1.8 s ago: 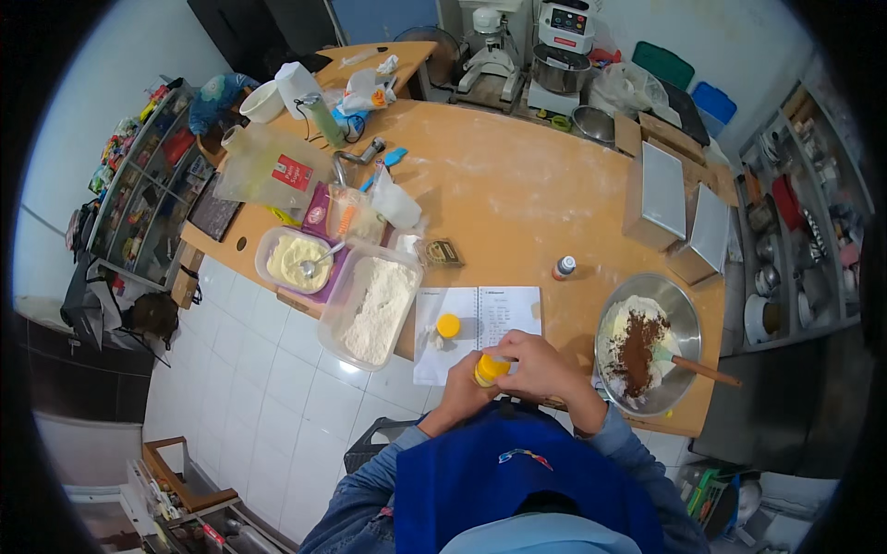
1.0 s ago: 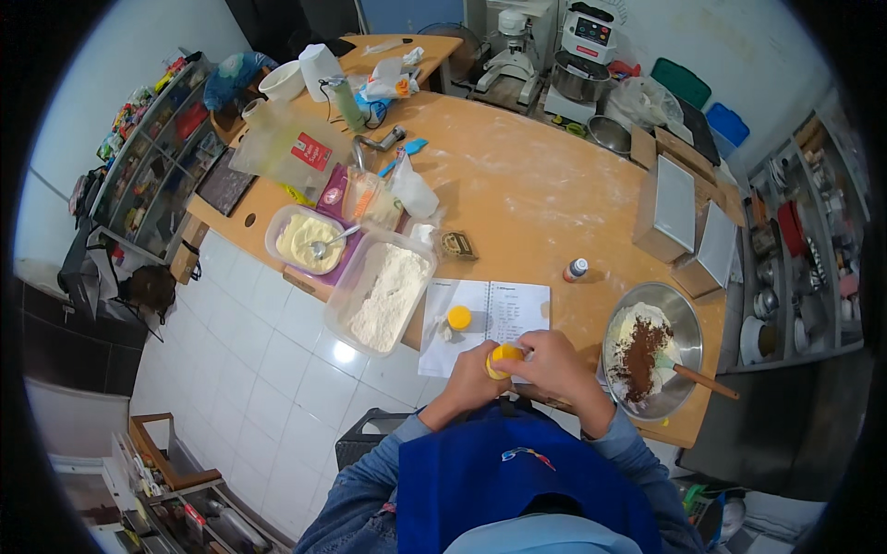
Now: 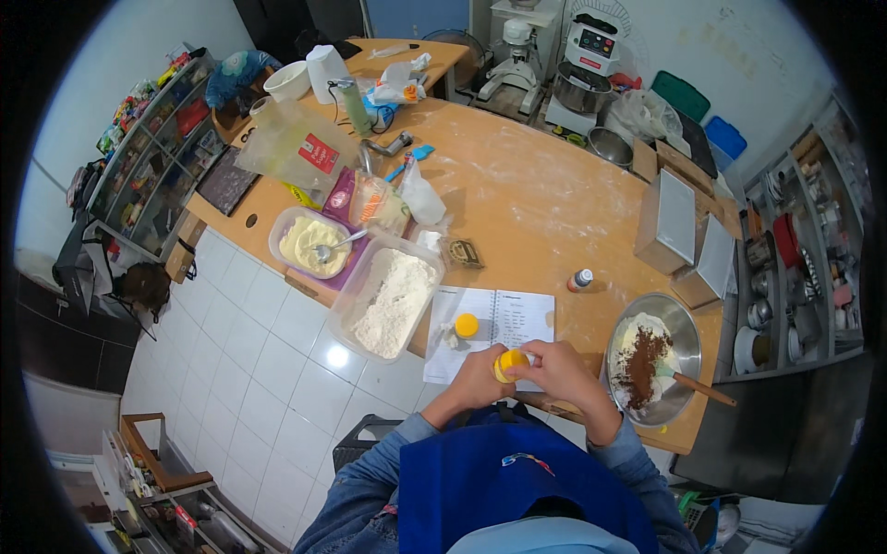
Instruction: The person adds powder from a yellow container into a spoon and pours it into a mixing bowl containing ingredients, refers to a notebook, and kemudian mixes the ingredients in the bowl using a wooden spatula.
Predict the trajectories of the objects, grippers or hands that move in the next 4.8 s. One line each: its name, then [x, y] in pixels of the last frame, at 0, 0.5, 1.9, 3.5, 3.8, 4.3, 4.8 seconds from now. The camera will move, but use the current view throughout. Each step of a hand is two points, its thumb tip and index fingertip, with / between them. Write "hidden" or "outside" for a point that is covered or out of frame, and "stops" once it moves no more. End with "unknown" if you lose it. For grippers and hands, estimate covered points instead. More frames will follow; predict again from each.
small clear powder jar: [504, 370] [497, 357] [502, 343] [495, 376] [508, 375] [525, 382] [538, 382]
yellow jar lid: [513, 363] [501, 352] [508, 334] [536, 357] stops
left hand: [514, 383]/[508, 362] [515, 371]/[507, 352] [519, 355]/[505, 337] [495, 383]/[490, 362] [506, 378]/[504, 361] [516, 378]/[522, 363] [529, 379]/[536, 367]
right hand: [512, 380]/[518, 349] [496, 342]/[515, 336] [499, 341]/[517, 333] [522, 380]/[531, 354] [531, 394]/[543, 383] [550, 384]/[551, 380] [552, 389]/[552, 389]

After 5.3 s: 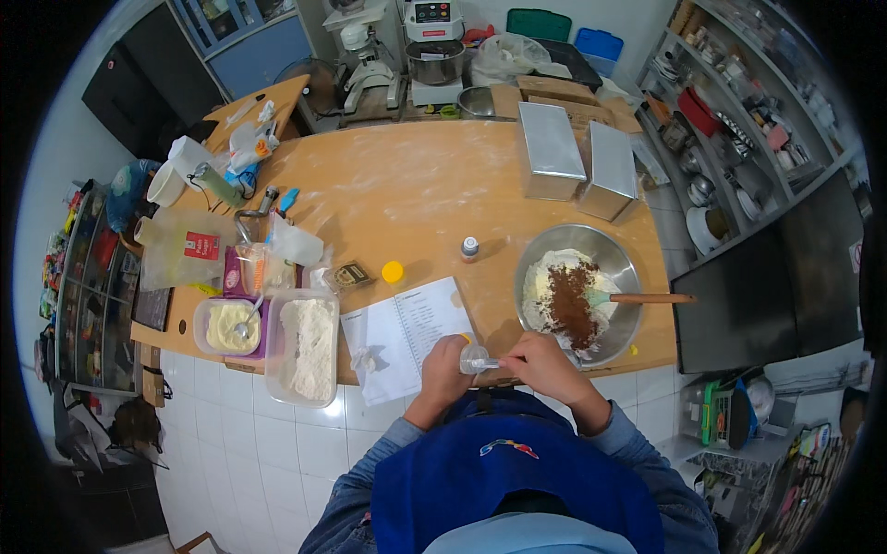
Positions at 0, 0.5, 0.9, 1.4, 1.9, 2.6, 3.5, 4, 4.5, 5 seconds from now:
small clear powder jar: [473, 360] [477, 357] [478, 357] [495, 364] [496, 370] [492, 361] [495, 360] [502, 361] [503, 368] [495, 361]
metal spoon: [516, 361] [565, 341] [612, 331] [553, 354] [549, 366] [535, 363] [615, 338] [557, 359] [554, 365] [537, 364]
left hand: [476, 360]/[468, 342] [484, 359]/[474, 341] [481, 357]/[474, 342] [498, 364]/[491, 342] [488, 371]/[489, 350] [494, 360]/[487, 346] [494, 364]/[488, 343] [495, 364]/[495, 345] [491, 366]/[497, 350] [493, 361]/[488, 342]
right hand: [505, 364]/[511, 362] [559, 340]/[561, 339] [596, 330]/[598, 330] [534, 359]/[535, 362] [511, 370]/[512, 370] [533, 364]/[533, 363] [595, 336]/[596, 335] [540, 364]/[537, 360] [520, 372]/[519, 372] [532, 365]/[532, 361]

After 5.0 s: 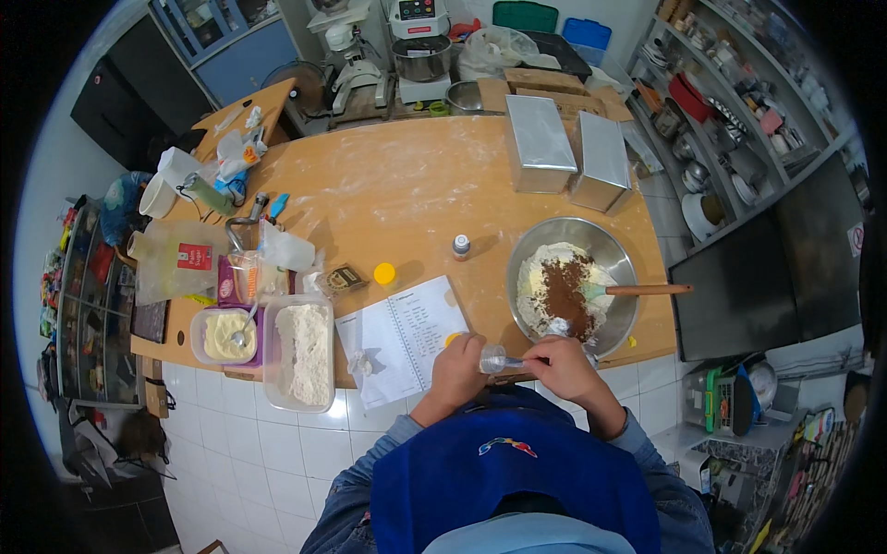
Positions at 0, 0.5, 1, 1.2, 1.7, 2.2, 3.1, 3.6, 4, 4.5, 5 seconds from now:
small clear powder jar: [492, 360] [488, 357] [484, 356] [483, 356] [474, 354] [351, 387] [402, 393] [404, 390] [393, 386] [369, 339] [341, 253]
yellow jar lid: [453, 338] [453, 338] hidden hidden hidden [453, 344] [400, 384] [408, 383] [394, 378] [381, 324] [339, 245]
metal spoon: [534, 361] [575, 343] [608, 332] [607, 326] [586, 317] [482, 342] [417, 380] [410, 383] [403, 386] [384, 333] [351, 239]
left hand: [490, 360]/[484, 341] [488, 358]/[482, 342] [485, 357]/[477, 343] [485, 357]/[477, 342] [479, 360]/[469, 340] [378, 377]/[354, 375] [426, 391]/[410, 377] [424, 390]/[411, 374] [419, 388]/[405, 371] [409, 370]/[372, 342] [375, 415]/[359, 403]
right hand: [529, 364]/[528, 359] [572, 345]/[570, 341] [586, 342]/[585, 343] [581, 337]/[581, 337] [577, 319]/[574, 311] [453, 346]/[464, 330] [402, 394]/[413, 371] [408, 385]/[418, 364] [397, 391]/[401, 358] [376, 334]/[392, 319] [347, 252]/[344, 234]

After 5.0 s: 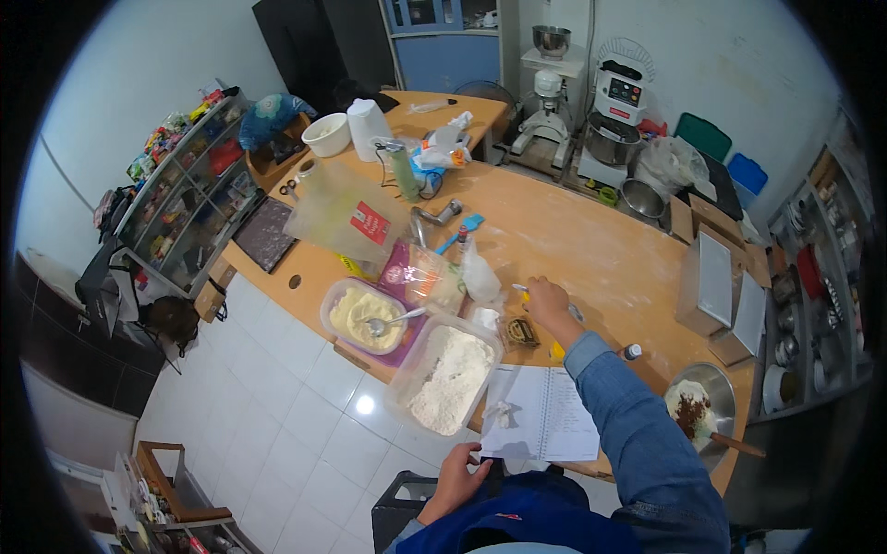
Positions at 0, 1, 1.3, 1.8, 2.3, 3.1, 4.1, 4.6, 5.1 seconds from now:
small clear powder jar: [527, 305] [518, 289] stops
small jar with yellow lid: [557, 353] [555, 342] [526, 309] [516, 308] stops
metal spoon: [549, 301] [581, 347] [547, 305] [538, 310] [548, 410] [478, 376] stops
left hand: [491, 464]/[480, 447] [492, 450]/[483, 436] [475, 457]/[466, 445] [472, 456]/[464, 444] [497, 456]/[489, 442] [510, 470]/[503, 454] [607, 486]/[600, 472] [645, 490]/[635, 469] [669, 466]/[654, 450]
right hand: [528, 305]/[533, 288] [559, 344]/[564, 336] [528, 307]/[534, 299] [518, 316]/[530, 303] [535, 387]/[537, 382] [561, 425]/[577, 404] [764, 453]/[757, 461] [726, 470]/[728, 468] [669, 479]/[680, 457]

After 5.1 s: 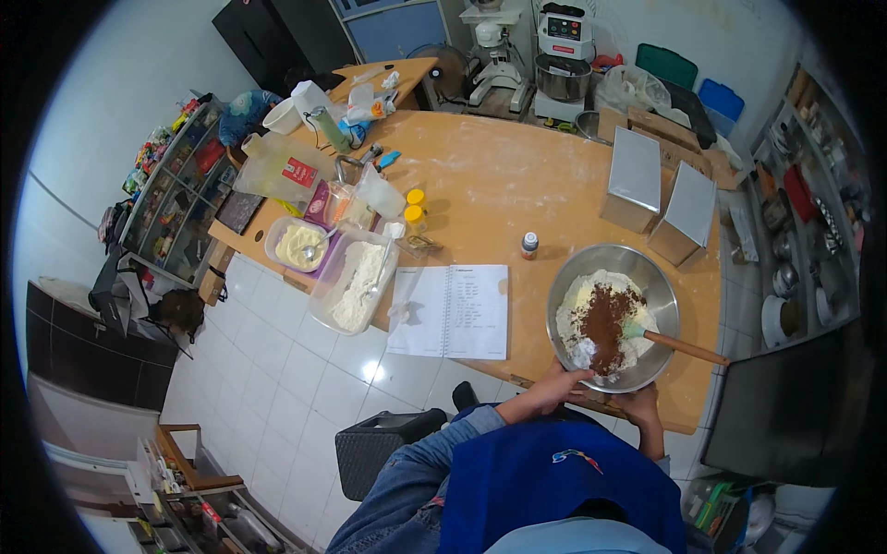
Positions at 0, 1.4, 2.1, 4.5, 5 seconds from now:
left hand: [593, 371]/[581, 356] [488, 367]/[465, 338] [394, 388]/[383, 375] [397, 376]/[393, 360] [394, 375]/[389, 359]
right hand: [612, 395]/[626, 370] [612, 430]/[613, 421] [405, 230]/[405, 227] [596, 312]/[602, 313] [604, 317]/[610, 318]

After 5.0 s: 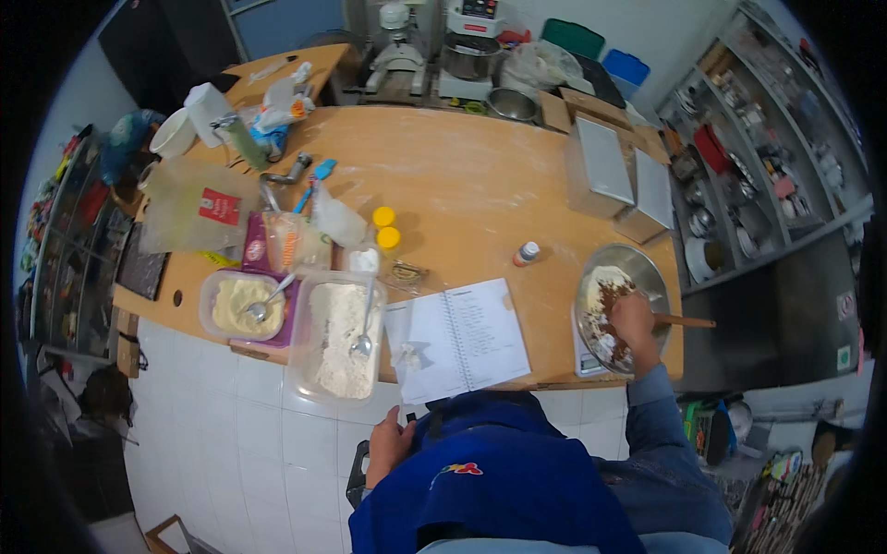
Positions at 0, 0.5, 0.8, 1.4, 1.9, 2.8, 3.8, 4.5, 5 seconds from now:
left hand: [415, 424]/[398, 407] [410, 429]/[392, 417] [398, 443]/[379, 433] [397, 443]/[377, 434] [403, 436]/[384, 424] [471, 408]/[456, 388] [502, 390]/[487, 371] [461, 401]/[443, 383] [421, 435]/[401, 421]
right hand: [614, 312]/[617, 311] [406, 261]/[407, 257] [372, 254]/[374, 254] [369, 257]/[373, 258] [382, 243]/[383, 243] [619, 316]/[617, 316] [623, 323]/[621, 325] [534, 290]/[535, 288] [382, 262]/[385, 261]

